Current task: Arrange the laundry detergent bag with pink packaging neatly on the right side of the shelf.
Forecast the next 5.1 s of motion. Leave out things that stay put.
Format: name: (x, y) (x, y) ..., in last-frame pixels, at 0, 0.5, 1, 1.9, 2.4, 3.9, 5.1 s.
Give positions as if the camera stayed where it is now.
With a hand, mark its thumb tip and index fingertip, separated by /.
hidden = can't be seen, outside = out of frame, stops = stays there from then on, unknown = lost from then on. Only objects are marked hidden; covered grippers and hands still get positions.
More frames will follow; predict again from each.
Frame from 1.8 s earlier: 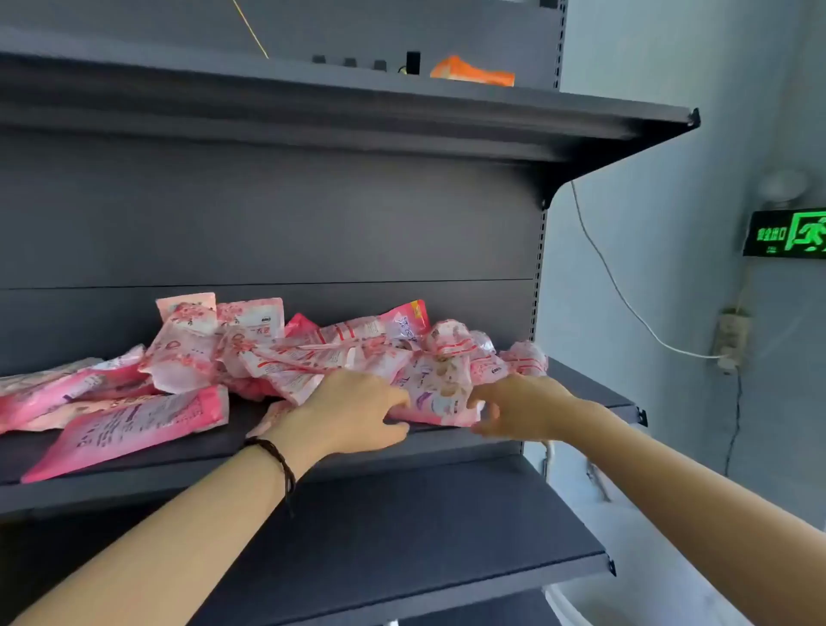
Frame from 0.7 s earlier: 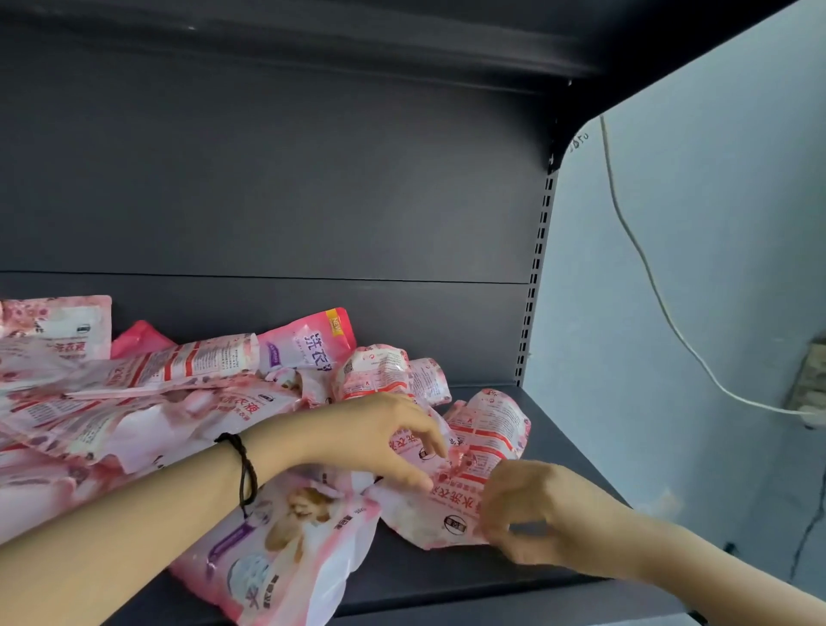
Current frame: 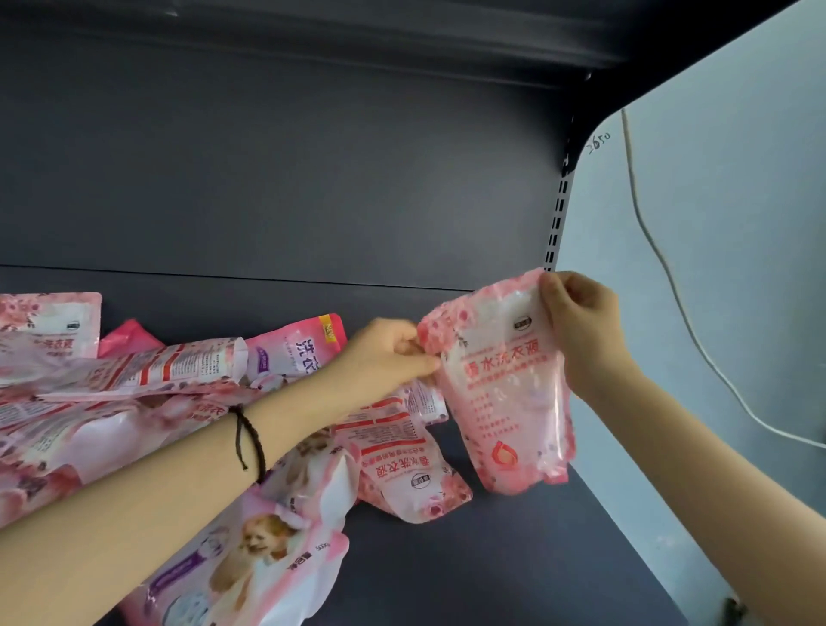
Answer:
pale pink floral detergent pouch: (503, 381) (521, 411) (503, 346) (471, 305) stops
pale pink floral detergent pouch: (400, 462) (400, 462) (400, 462) (400, 462) (400, 462) (517, 377) (508, 367)
pale pink floral detergent pouch: (425, 401) (425, 401) (425, 401) (425, 401) (425, 401) (425, 401) (357, 419)
left hand: (445, 368)/(446, 360) (473, 342)/(481, 345) (473, 298)/(470, 311) (372, 402)/(374, 401) (381, 472)/(378, 471) (502, 340)/(501, 350) (303, 404)/(280, 397)
right hand: (546, 278)/(528, 297) (571, 372)/(547, 381) (536, 337)/(525, 340) (480, 392)/(481, 390) (433, 448)/(434, 443) (545, 321)/(526, 329) (332, 424)/(317, 408)

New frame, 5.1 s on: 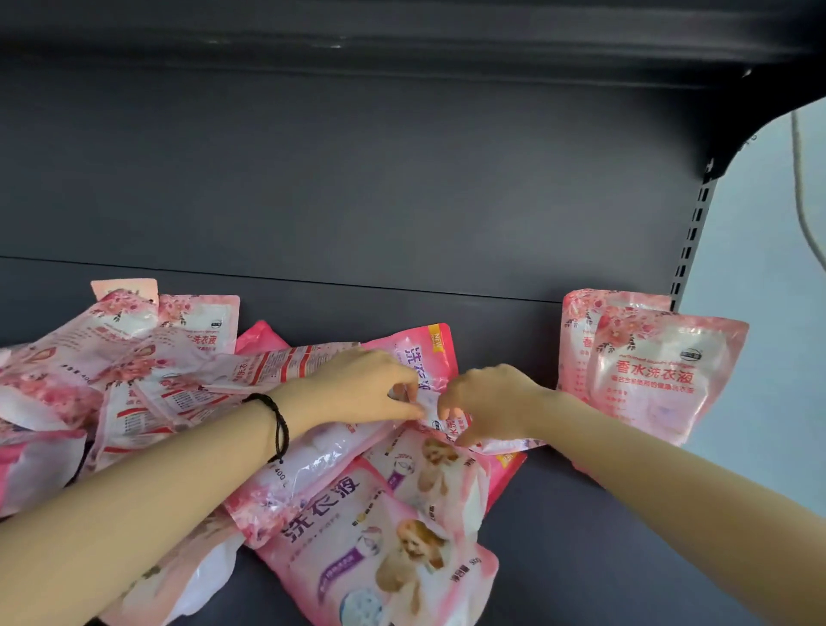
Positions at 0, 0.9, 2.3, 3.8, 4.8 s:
pale pink floral detergent pouch: (465, 430) (482, 359) (672, 425) stops
bright pink baby-print detergent pouch: (413, 361) (413, 361) (413, 361) (403, 361) (408, 279)
left hand: (428, 412)/(404, 403) (452, 338)/(446, 334) (582, 388)/(576, 388) (406, 328)/(406, 315) (375, 219)/(370, 231)
right hand: (451, 434)/(434, 416) (515, 315)/(503, 324) (742, 313)/(735, 292) (439, 327)/(444, 335) (444, 265)/(442, 270)

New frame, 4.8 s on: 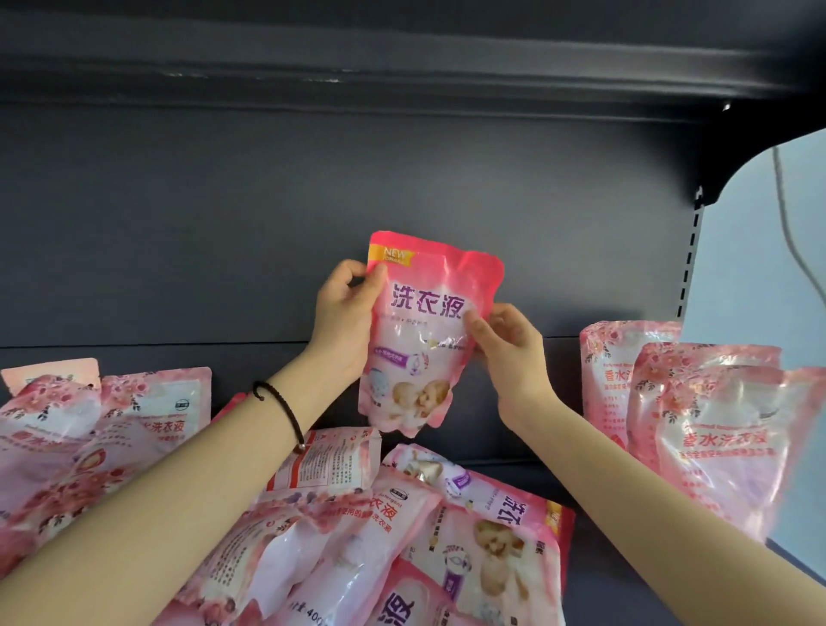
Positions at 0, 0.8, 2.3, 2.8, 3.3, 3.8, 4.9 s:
bright pink baby-print detergent pouch: (423, 332) (722, 476) (758, 474) stops
pale pink floral detergent pouch: (323, 462) (323, 462) (323, 462) (323, 462) (335, 468) (335, 436) (493, 385)
left hand: (384, 268)/(382, 283) (671, 387)/(661, 395) (662, 611)/(602, 571) (366, 510)/(354, 476) (332, 513)/(319, 478) (291, 453)/(310, 390) (468, 388)/(405, 281)
right hand: (468, 314)/(466, 320) (825, 426)/outside outside/(767, 552) (520, 508)/(496, 484) (347, 502)/(345, 461) (397, 393)/(408, 403) (522, 327)/(509, 328)

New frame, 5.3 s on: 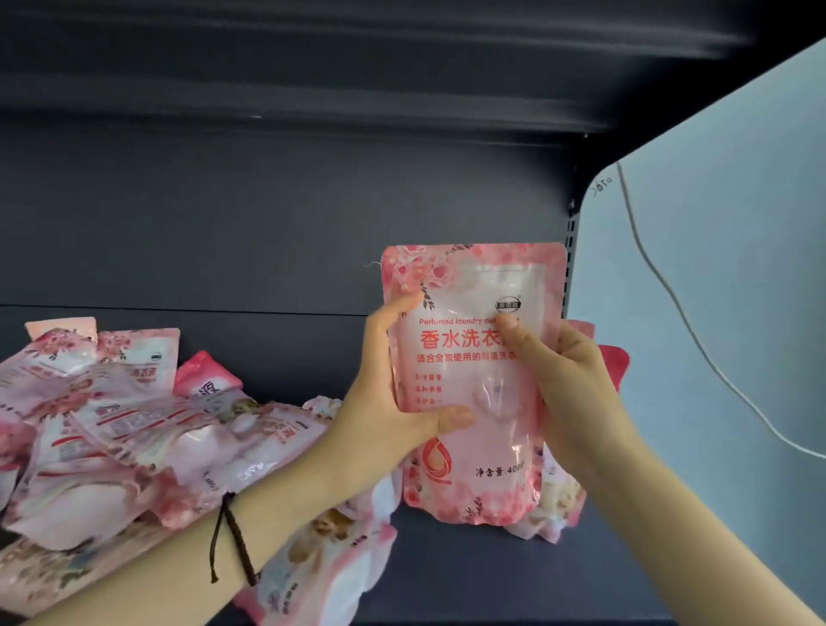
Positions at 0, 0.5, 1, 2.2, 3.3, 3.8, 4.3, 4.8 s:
pale pink floral detergent pouch: (474, 383) (599, 473) (589, 470) (589, 439) stops
bright pink baby-print detergent pouch: (323, 410) (323, 410) (323, 410) (323, 410) (361, 408) (355, 361) (383, 355) (385, 366)
left hand: (477, 417)/(428, 297) (604, 504)/(583, 408) (595, 573)/(564, 441) (335, 424)/(322, 417) (377, 388)/(390, 374) (359, 347)/(362, 351) (365, 346)/(373, 345) (342, 361)/(343, 356)
right hand: (505, 321)/(486, 321) (625, 427)/(591, 416) (595, 587)/(613, 471) (417, 449)/(405, 437) (406, 367)/(398, 377) (394, 321)/(423, 294) (422, 356)/(411, 358) (419, 359)/(435, 344)

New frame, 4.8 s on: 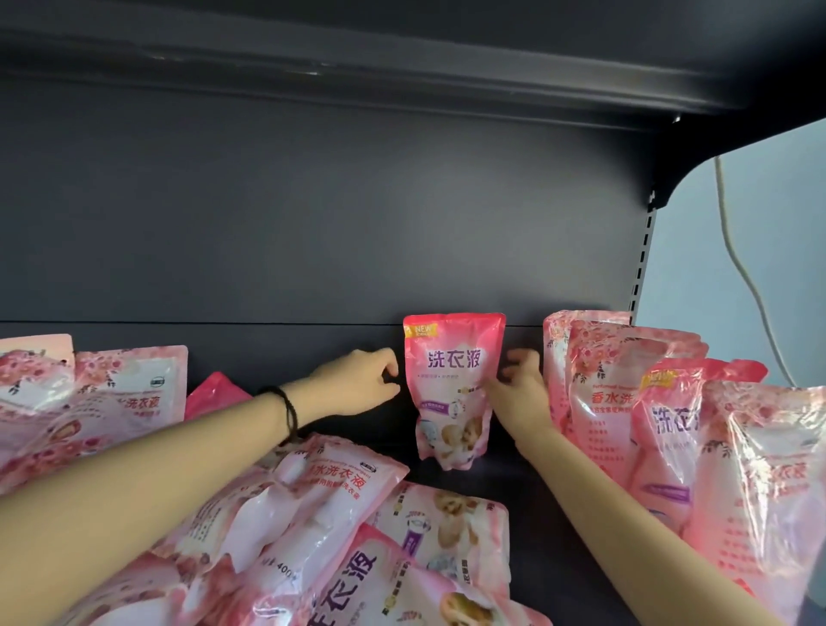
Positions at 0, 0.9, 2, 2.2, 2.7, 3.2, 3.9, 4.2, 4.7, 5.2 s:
bright pink baby-print detergent pouch: (453, 387) (456, 316) stops
pale pink floral detergent pouch: (316, 523) (321, 518) (421, 378) (463, 380) (461, 405) (475, 335) stops
bright pink baby-print detergent pouch: (441, 536) (441, 536) (441, 536) (441, 536) (441, 536) (441, 536) (417, 514) (445, 493) (473, 440) (485, 444)
left hand: (400, 383)/(396, 375) (307, 447)/(309, 438) (391, 302)/(386, 311) (428, 316)/(418, 326) (426, 347)/(409, 348) (389, 492)/(370, 473) (315, 459)/(305, 453) (365, 448)/(347, 418) (425, 421)/(418, 405) (457, 451)/(429, 436)
right hand: (488, 377)/(502, 359) (362, 448)/(398, 462) (453, 328)/(441, 325) (484, 328)/(480, 323) (486, 338)/(494, 299) (423, 465)/(426, 464) (358, 450)/(357, 460) (422, 375)/(418, 399) (526, 379)/(513, 384) (529, 405)/(539, 364)

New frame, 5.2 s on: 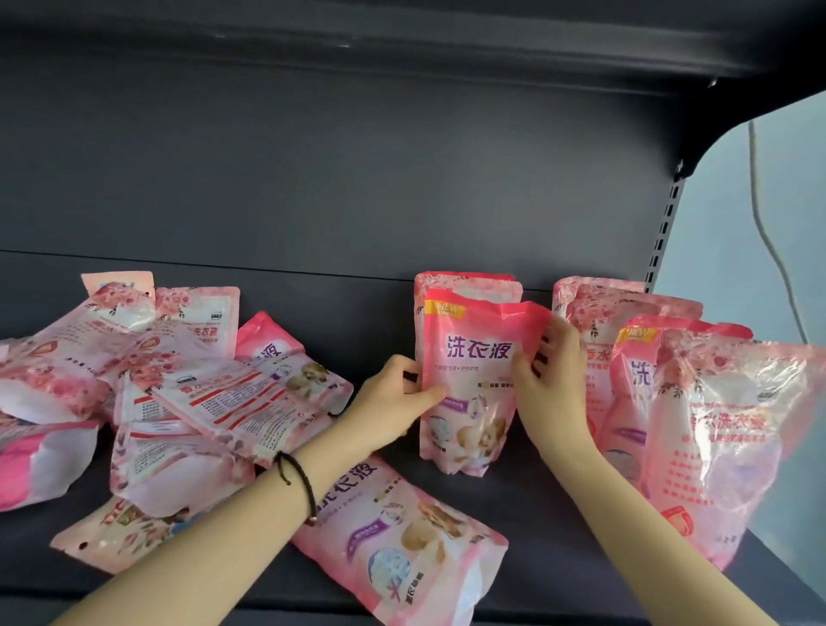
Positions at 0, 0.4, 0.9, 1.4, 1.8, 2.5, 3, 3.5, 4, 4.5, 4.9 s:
bright pink baby-print detergent pouch: (400, 542) (400, 542) (400, 542) (412, 525) (407, 497) (469, 471) (489, 422) (483, 410) (483, 397) stops
pale pink floral detergent pouch: (243, 410) (243, 410) (243, 410) (243, 410) (243, 410) (243, 410) (243, 410) (243, 410) (243, 410) (243, 410) (235, 434)
left hand: (449, 384)/(429, 372) (353, 445)/(337, 432) (350, 532)/(308, 534) (364, 499)/(344, 480) (363, 463)/(351, 450) (471, 530)/(408, 386) (475, 473)/(455, 401) (471, 468)/(451, 390) (293, 430)/(261, 424) (158, 411)/(179, 388) (162, 408)/(186, 394)
right hand: (518, 351)/(531, 316) (445, 387)/(438, 371) (392, 456)/(415, 465) (400, 472)/(422, 489) (397, 457)/(406, 413) (514, 471)/(539, 403) (506, 478)/(545, 404) (496, 470)/(509, 402) (394, 425)/(389, 397) (227, 407)/(236, 384) (156, 423)/(192, 400)

